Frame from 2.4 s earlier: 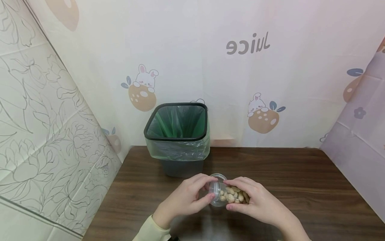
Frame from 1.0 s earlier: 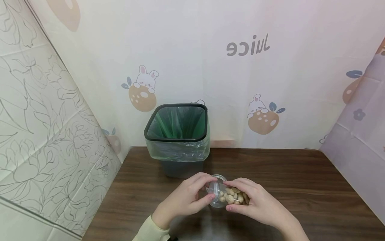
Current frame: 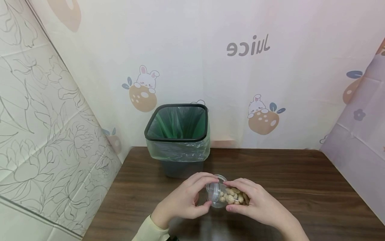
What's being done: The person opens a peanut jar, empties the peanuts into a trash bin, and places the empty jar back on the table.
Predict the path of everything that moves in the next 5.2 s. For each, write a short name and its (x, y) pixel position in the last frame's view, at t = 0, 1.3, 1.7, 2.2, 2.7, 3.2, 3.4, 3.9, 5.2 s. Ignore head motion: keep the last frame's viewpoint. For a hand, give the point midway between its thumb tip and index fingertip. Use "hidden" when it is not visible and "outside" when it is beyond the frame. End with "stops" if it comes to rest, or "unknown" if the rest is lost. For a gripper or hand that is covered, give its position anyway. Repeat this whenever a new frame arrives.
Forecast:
clear jar of peanuts: (232, 195) (232, 196) (231, 195) (232, 195) (232, 195) (232, 196) (232, 195) (233, 195) (241, 190)
small clear jar lid: (212, 192) (212, 194) (212, 194) (212, 193) (212, 191) (210, 191) (210, 191) (210, 191) (199, 205)
left hand: (220, 193) (221, 196) (220, 196) (222, 195) (221, 192) (220, 190) (220, 191) (220, 190) (209, 206)
right hand: (232, 198) (232, 198) (232, 198) (231, 198) (232, 198) (232, 198) (232, 198) (233, 198) (243, 192)

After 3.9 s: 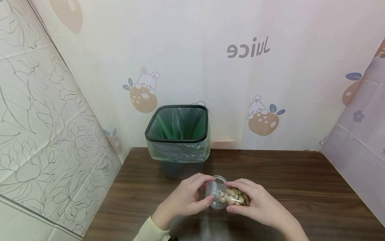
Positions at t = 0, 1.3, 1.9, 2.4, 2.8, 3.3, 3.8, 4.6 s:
clear jar of peanuts: (233, 196) (241, 190) (244, 190) (244, 190) (243, 189) (243, 189) stops
small clear jar lid: (211, 191) (199, 205) (194, 223) (192, 222) (191, 221) stops
left hand: (220, 191) (209, 207) (204, 224) (202, 223) (201, 223) (199, 225) (199, 222) (159, 159)
right hand: (232, 199) (243, 193) (245, 193) (246, 193) (245, 193) (245, 192) stops

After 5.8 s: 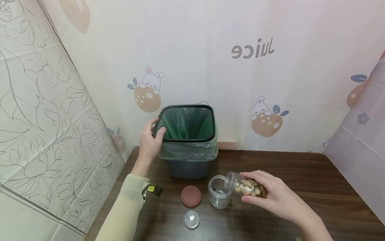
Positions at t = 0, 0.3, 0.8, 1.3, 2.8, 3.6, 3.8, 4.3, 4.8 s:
clear jar of peanuts: (246, 185) (247, 184) (249, 156) (250, 128) (214, 116) (207, 118) (205, 118) (203, 120) (202, 121)
right hand: (248, 189) (249, 187) (255, 156) (254, 125) (217, 117) (210, 119) (209, 120) (207, 122) (206, 123)

